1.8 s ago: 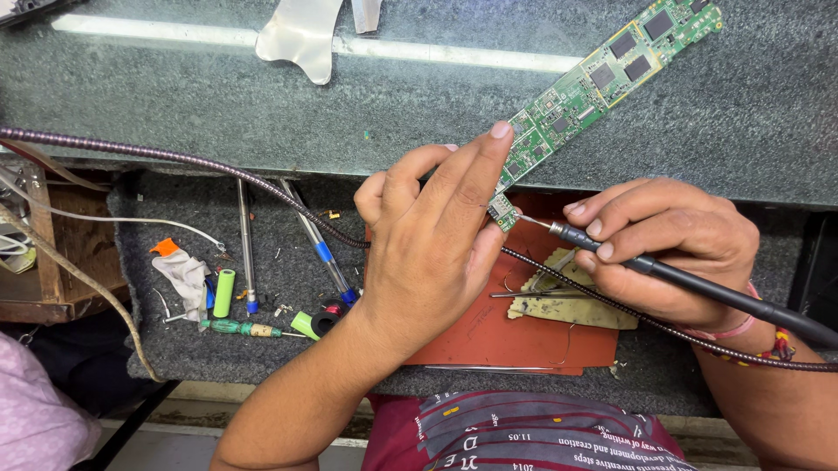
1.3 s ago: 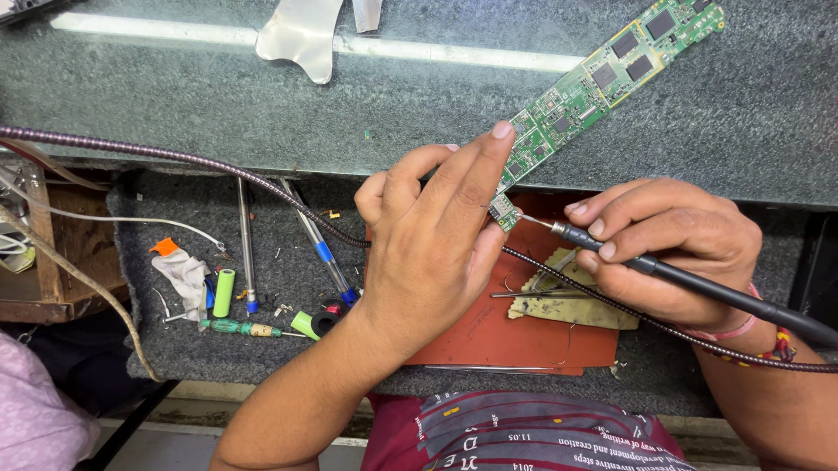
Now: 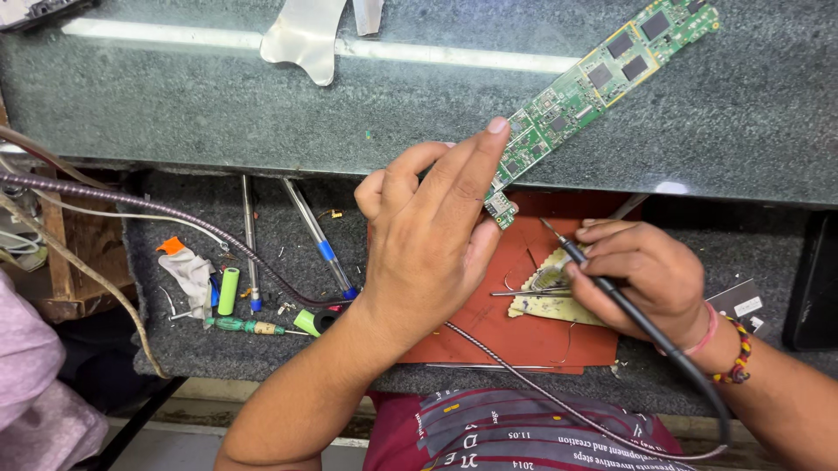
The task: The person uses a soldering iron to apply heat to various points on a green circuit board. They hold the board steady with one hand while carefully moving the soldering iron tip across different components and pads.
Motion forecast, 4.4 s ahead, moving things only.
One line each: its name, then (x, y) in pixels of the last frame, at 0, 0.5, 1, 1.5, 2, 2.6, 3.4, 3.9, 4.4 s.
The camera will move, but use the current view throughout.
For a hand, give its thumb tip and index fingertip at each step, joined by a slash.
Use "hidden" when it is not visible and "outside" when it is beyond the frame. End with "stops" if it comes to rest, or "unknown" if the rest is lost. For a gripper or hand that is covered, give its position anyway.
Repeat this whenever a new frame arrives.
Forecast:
green circuit board: (576, 98) (576, 102) (581, 99) (534, 64) stops
black soldering iron: (626, 306) (612, 328) (720, 310) (702, 271) (683, 273) (674, 273) stops
left hand: (483, 221)/(496, 129) (494, 223)/(502, 126) (522, 239)/(503, 131) (543, 216)/(506, 143) (531, 218)/(515, 154) stops
right hand: (568, 267)/(590, 266) (579, 307)/(581, 290) (657, 278)/(685, 273) (622, 246)/(652, 236) (611, 257)/(634, 243) (606, 259)/(624, 245) stops

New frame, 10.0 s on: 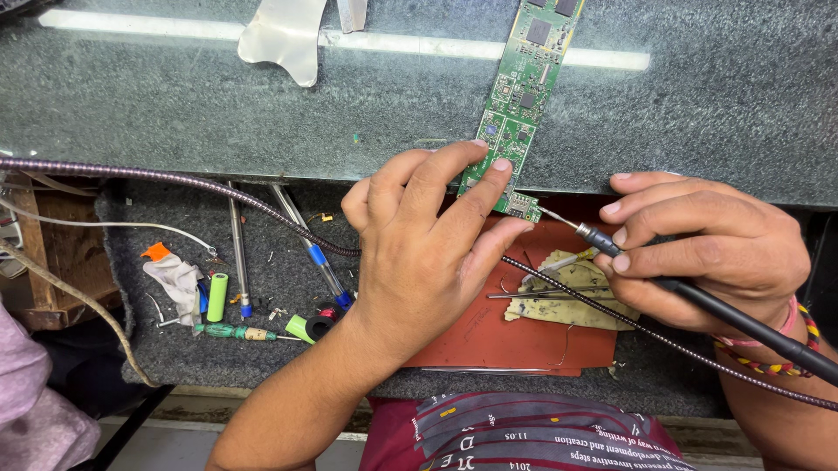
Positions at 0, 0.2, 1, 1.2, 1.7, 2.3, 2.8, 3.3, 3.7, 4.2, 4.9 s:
green circuit board: (530, 71) (530, 71) (530, 71) (529, 71) (527, 68) (545, 123) (530, 136) (519, 138) stops
black soldering iron: (674, 285) (675, 283) (682, 284) (685, 284) (689, 280) (718, 271) (746, 252) (744, 255) (729, 251) stops
right hand: (604, 271)/(625, 257) (604, 267)/(626, 255) (612, 264)/(634, 251) (614, 261)/(636, 252) (611, 255)/(641, 248) (640, 245)/(673, 239) (674, 220)/(721, 212) (659, 228)/(698, 225) (649, 223)/(680, 217) stops

